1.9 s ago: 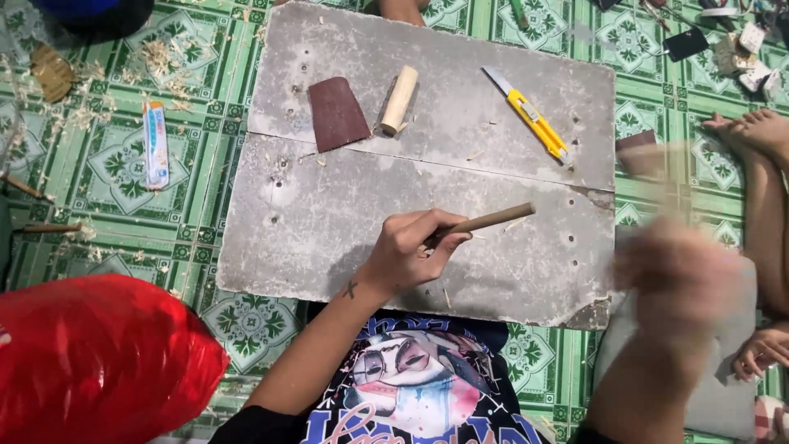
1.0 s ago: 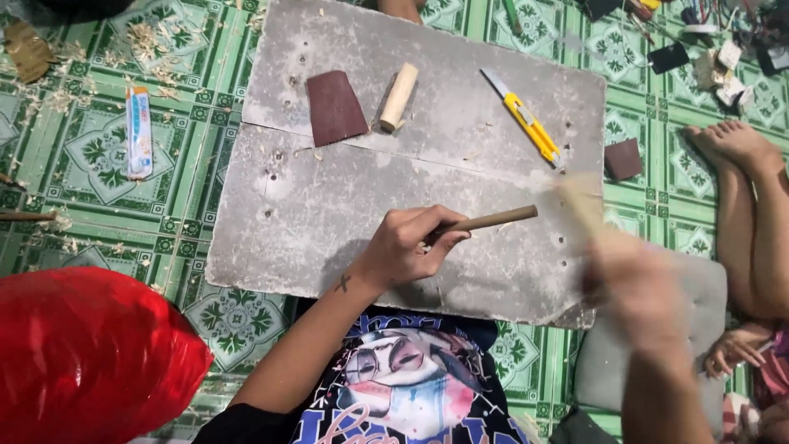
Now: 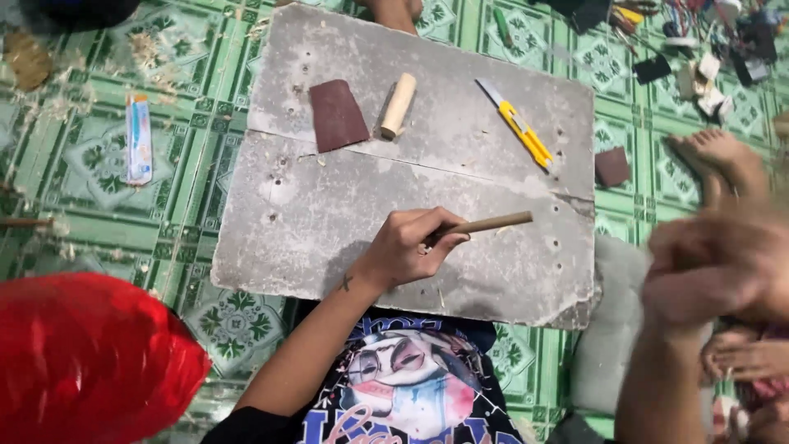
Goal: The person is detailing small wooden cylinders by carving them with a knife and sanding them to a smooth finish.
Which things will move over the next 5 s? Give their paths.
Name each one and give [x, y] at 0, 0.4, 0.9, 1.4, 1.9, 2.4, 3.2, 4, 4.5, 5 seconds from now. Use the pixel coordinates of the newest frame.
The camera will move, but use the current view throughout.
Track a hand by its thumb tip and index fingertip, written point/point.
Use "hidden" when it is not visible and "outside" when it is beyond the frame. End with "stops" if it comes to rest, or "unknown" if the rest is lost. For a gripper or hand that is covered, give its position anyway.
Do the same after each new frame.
wood-handled carving chisel: [485, 224] [487, 219] [486, 218] [487, 213] [477, 209] [486, 217] stops
tapered rounded wooden piece: [734, 234] [519, 168] [508, 171] [497, 174] stops
slim wooden cylinder: [397, 105] [397, 105] [402, 95] [606, 186] [561, 202] [554, 212] outside [614, 225] outside [692, 255]
left hand: [464, 238]/[464, 231] [466, 225]/[466, 226] [469, 228]/[485, 212] [467, 224]/[486, 208] [463, 230]/[483, 213] [462, 227]/[479, 214] stops
right hand: [689, 187]/[643, 187] [523, 182]/[540, 194] [392, 126]/[375, 105] [740, 130]/[701, 167] [673, 145]/[663, 201] [714, 211]/[693, 213] outside [638, 262]/[645, 224] [771, 334]/[733, 283] [624, 307]/[614, 304]

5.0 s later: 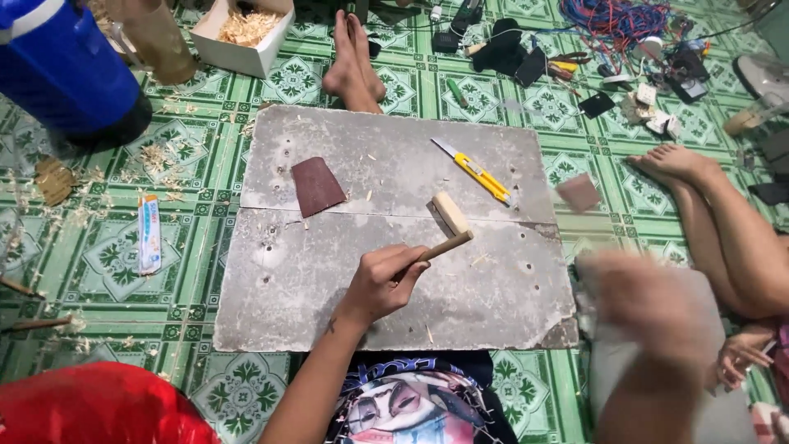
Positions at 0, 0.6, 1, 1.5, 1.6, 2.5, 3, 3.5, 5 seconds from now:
wood-handled carving chisel: [439, 248] [435, 244] [433, 247] [431, 252] [429, 255] [432, 247] [427, 245] [431, 251] [440, 299]
slim wooden cylinder: [613, 245] [521, 244] [546, 220] [485, 251] [642, 219] [529, 237] [486, 243] [484, 243] [429, 256]
left hand: [425, 263]/[433, 251] [421, 263]/[428, 252] [418, 264]/[426, 251] [418, 262]/[426, 253] [416, 267]/[422, 258] [417, 264]/[422, 253] [419, 257]/[428, 253] [418, 257]/[427, 254] [402, 308]/[397, 301]
right hand: [592, 310]/[584, 309] [569, 276]/[559, 289] [593, 290]/[582, 295] [562, 250]/[560, 273] [587, 261]/[575, 300] [618, 282]/[596, 293] [524, 278]/[523, 302] [556, 275]/[532, 291] [455, 305]/[470, 305]

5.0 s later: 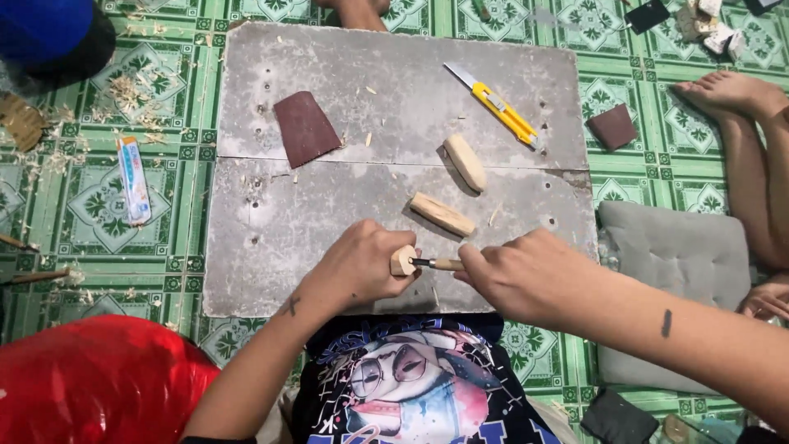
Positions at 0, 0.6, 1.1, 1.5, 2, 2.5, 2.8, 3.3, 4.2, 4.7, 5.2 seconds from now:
wood-handled carving chisel: [451, 265] [448, 284] [449, 277] [474, 255] [464, 278] [473, 287] [468, 286] [448, 292] [439, 288] [436, 288] [440, 282]
thick wooden cylinder: [402, 261] [407, 274] [407, 266] [404, 250] [398, 267] [378, 275] [391, 280] [399, 287] [399, 281] stops
left hand: [410, 271]/[405, 264] [414, 283]/[410, 274] [414, 275]/[403, 280] [421, 262]/[398, 271] [424, 272]/[408, 271] [421, 283]/[421, 275] [418, 274]/[415, 269] [426, 279]/[413, 281] [400, 279]/[408, 272] [416, 272]/[407, 267] [412, 276]/[412, 268]
right hand: [468, 273]/[485, 271] [456, 290]/[477, 299] [453, 280]/[474, 303] [472, 261]/[486, 295] [465, 287]/[481, 292] [473, 297]/[484, 294] [475, 293]/[478, 280] [465, 300]/[456, 276] [485, 299]/[445, 261] [483, 290]/[442, 257] [486, 290]/[451, 257]

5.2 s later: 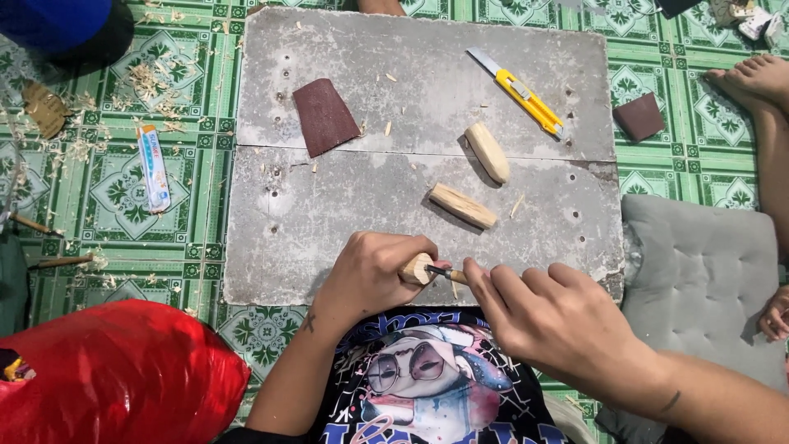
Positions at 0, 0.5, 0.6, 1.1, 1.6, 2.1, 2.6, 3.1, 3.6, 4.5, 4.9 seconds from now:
wood-handled carving chisel: [459, 277] [463, 285] [463, 283] [481, 296] [559, 209] [559, 196] [550, 199] [495, 160] [523, 247] [468, 232] [471, 235]
tapered rounded wooden piece: [487, 152] [487, 152] [487, 152] [487, 152] [487, 152] [497, 151] [481, 171] [440, 250] stops
slim wooden cylinder: [464, 206] [464, 206] [464, 206] [464, 206] [464, 206] [464, 206] [464, 206] [462, 184] [468, 180] stops
thick wooden cylinder: [418, 269] [428, 279] [430, 281] [435, 304] [409, 145] [388, 131] stops
left hand: [428, 270]/[429, 262] [424, 278]/[435, 269] [421, 279]/[446, 264] [451, 290]/[467, 278] [396, 165]/[411, 130] [463, 149]/[492, 115] [458, 182]/[472, 157] [428, 264]/[431, 241] [433, 267]/[432, 230] [434, 258]/[432, 235] [434, 259]/[434, 235]
right hand: [506, 288]/[472, 252] [506, 296]/[478, 262] [496, 292]/[482, 265] [492, 292]/[512, 314] [560, 224]/[546, 207] [555, 215]/[561, 201] [526, 224]/[525, 203] [473, 199]/[479, 166] [498, 246]/[482, 231] [459, 234]/[459, 205] [456, 236]/[460, 224]

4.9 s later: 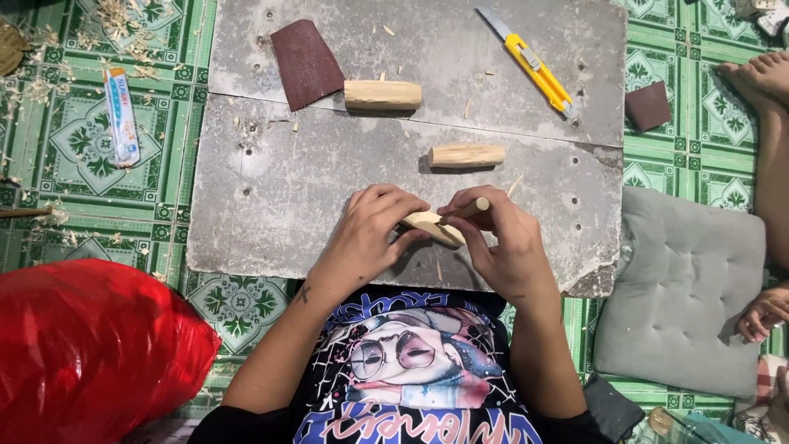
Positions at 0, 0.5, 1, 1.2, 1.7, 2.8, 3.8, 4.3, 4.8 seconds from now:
wood-handled carving chisel: [466, 211] [467, 207] [463, 193] [470, 198] [452, 187] [454, 194] [458, 196] [453, 197] [451, 198]
slim wooden cylinder: [466, 155] [466, 155] [466, 155] [476, 151] [523, 131] hidden [474, 126] stops
thick wooden cylinder: [382, 95] [382, 95] [382, 95] [382, 95] [382, 95] [390, 89] [543, 210] [740, 140] [600, 177]
left hand: [424, 236]/[426, 210] [447, 229]/[453, 190] [481, 206]/[494, 187] [478, 211]/[491, 194] [465, 200]/[473, 186] [467, 205]/[477, 187] [461, 212]/[477, 188] stops
right hand: [449, 211]/[455, 198] [454, 209]/[459, 208] [475, 210]/[479, 204] [490, 169]/[502, 124] [540, 164]/[554, 120] [407, 113]/[411, 55] [565, 242]/[573, 239] [610, 213]/[601, 214] [596, 232]/[582, 211]

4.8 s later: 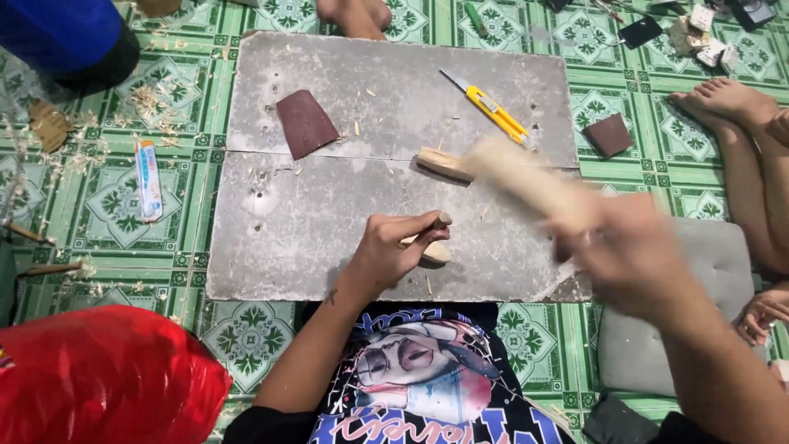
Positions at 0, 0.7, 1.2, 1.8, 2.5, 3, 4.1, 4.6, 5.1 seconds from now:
tapered rounded wooden piece: [430, 252] [430, 252] [430, 252] [430, 252] [427, 254] [420, 249] stops
thick wooden cylinder: [536, 187] [739, 270] [579, 218] [546, 204] [507, 205] stops
left hand: [441, 236]/[449, 216] [445, 236]/[449, 214] [444, 240]/[451, 219] [444, 232]/[450, 222] [446, 247]/[452, 228] [415, 267]/[421, 222] [411, 262]/[415, 237] [411, 263]/[415, 238] [409, 261]/[408, 233]
right hand: [548, 234]/[538, 221] [575, 288]/[616, 287] [578, 283]/[573, 280] [553, 247]/[555, 269] [509, 223]/[532, 237] [524, 211]/[521, 202] [428, 198]/[441, 245] [419, 203]/[437, 248] [428, 197]/[442, 245]

